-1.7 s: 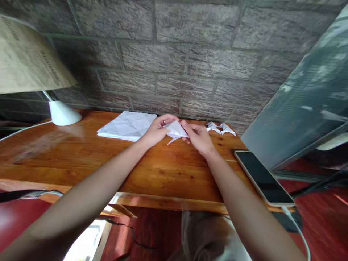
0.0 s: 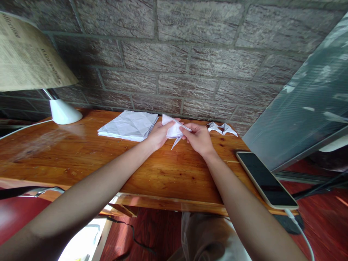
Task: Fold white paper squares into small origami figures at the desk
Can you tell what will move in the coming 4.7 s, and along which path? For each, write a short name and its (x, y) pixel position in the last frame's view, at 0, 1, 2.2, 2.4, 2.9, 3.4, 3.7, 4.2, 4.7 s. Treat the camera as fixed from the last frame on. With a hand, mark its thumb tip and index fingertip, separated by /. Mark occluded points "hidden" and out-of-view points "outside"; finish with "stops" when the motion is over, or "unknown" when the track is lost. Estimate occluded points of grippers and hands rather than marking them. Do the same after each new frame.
left hand: (178, 121)/(179, 119) (179, 121)/(178, 120) (171, 118)/(177, 114) (173, 115)/(177, 119) (179, 124)/(181, 121) (178, 121)/(179, 120) (178, 120)/(179, 119) (179, 124)/(179, 123) (179, 118)/(177, 125)
right hand: (178, 126)/(180, 130) (180, 126)/(179, 122) (185, 128)/(179, 123) (185, 129)/(179, 126) (187, 125)/(183, 122) (185, 127)/(181, 123) (184, 126)/(181, 122) (184, 128)/(180, 124) (184, 129)/(179, 124)

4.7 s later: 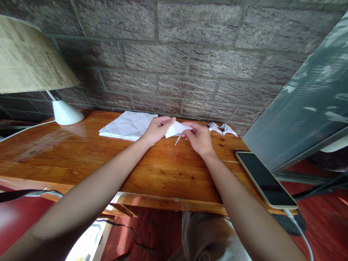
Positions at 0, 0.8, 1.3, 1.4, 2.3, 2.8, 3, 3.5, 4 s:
left hand: (179, 118)/(177, 125) (181, 126)/(179, 123) (178, 121)/(176, 120) (178, 122)/(176, 119) (180, 125)/(178, 122) (182, 128)/(179, 123) stops
right hand: (184, 129)/(179, 124) (184, 127)/(185, 119) (184, 123)/(183, 122) (185, 122)/(182, 125) (183, 123)/(182, 126) (181, 125)/(183, 120) (182, 124)/(183, 121) (181, 125)/(183, 124) (183, 122)/(186, 126)

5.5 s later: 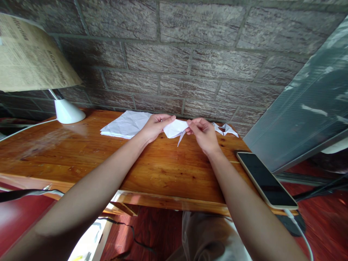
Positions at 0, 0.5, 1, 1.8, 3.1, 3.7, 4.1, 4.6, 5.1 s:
partly folded white origami paper: (176, 130) (177, 133) (179, 132) (177, 132) (176, 134) (178, 136) stops
left hand: (177, 117)/(176, 122) (183, 128)/(183, 124) (182, 125)/(180, 121) (182, 124)/(180, 119) (183, 126)/(182, 122) (185, 128)/(183, 126) (185, 128)/(183, 126) stops
right hand: (187, 121)/(189, 124) (185, 122)/(187, 124) (186, 122)/(185, 122) (182, 126)/(181, 130) (180, 128)/(182, 132) (183, 124)/(183, 127) stops

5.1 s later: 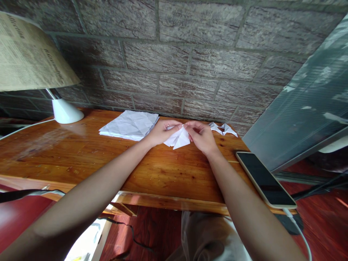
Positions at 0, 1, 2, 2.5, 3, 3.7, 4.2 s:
left hand: (184, 126)/(184, 128) (183, 127)/(184, 128) (186, 131)/(184, 130) (184, 124)/(184, 129) (179, 119)/(179, 132) (183, 128)/(182, 126) (183, 126)/(182, 132)
right hand: (183, 124)/(184, 127) (190, 120)/(189, 124) (188, 120)/(187, 123) (186, 122)/(186, 124) (186, 122)/(186, 125) (188, 121)/(187, 125) (184, 125)/(183, 125)

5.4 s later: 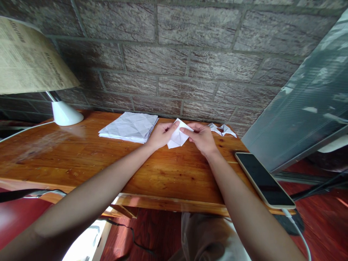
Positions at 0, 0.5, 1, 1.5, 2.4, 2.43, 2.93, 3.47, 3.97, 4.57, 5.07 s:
partly folded white origami paper: (178, 133) (177, 130) (178, 128) (177, 127) (179, 127) (179, 127) (181, 127) (180, 128) (181, 128) (177, 124) (178, 125)
left hand: (181, 123)/(178, 134) (178, 121)/(177, 129) (179, 121)/(175, 122) (180, 122)/(174, 124) (180, 123)/(178, 116) (180, 123)/(179, 117) (180, 124)/(180, 122) (180, 126)/(180, 123) (181, 130)/(180, 122) (179, 126)/(176, 119) (180, 124)/(177, 120)
right hand: (181, 128)/(184, 129) (176, 131)/(176, 129) (182, 127)/(187, 122) (179, 130)/(182, 132) (180, 127)/(183, 132) (180, 127)/(183, 132) (182, 126)/(185, 132) (182, 126)/(185, 133) (181, 125)/(185, 130) (180, 127)/(182, 129) (181, 125)/(180, 131)

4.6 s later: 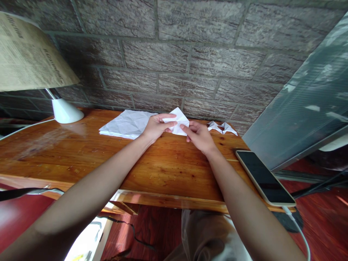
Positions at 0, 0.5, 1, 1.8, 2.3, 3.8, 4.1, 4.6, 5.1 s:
left hand: (180, 123)/(177, 117) (180, 122)/(178, 117) (181, 121)/(178, 116) (181, 121)/(177, 115) (179, 120)/(176, 115) (183, 123)/(180, 122) (185, 128)/(181, 122) (180, 122)/(176, 119) (181, 123)/(179, 122)
right hand: (181, 124)/(183, 127) (181, 123)/(180, 129) (176, 132)/(177, 125) (174, 131)/(178, 126) (174, 134)/(175, 125) (186, 121)/(185, 123) (183, 122)/(183, 126) (179, 125)/(179, 124) (182, 124)/(184, 123)

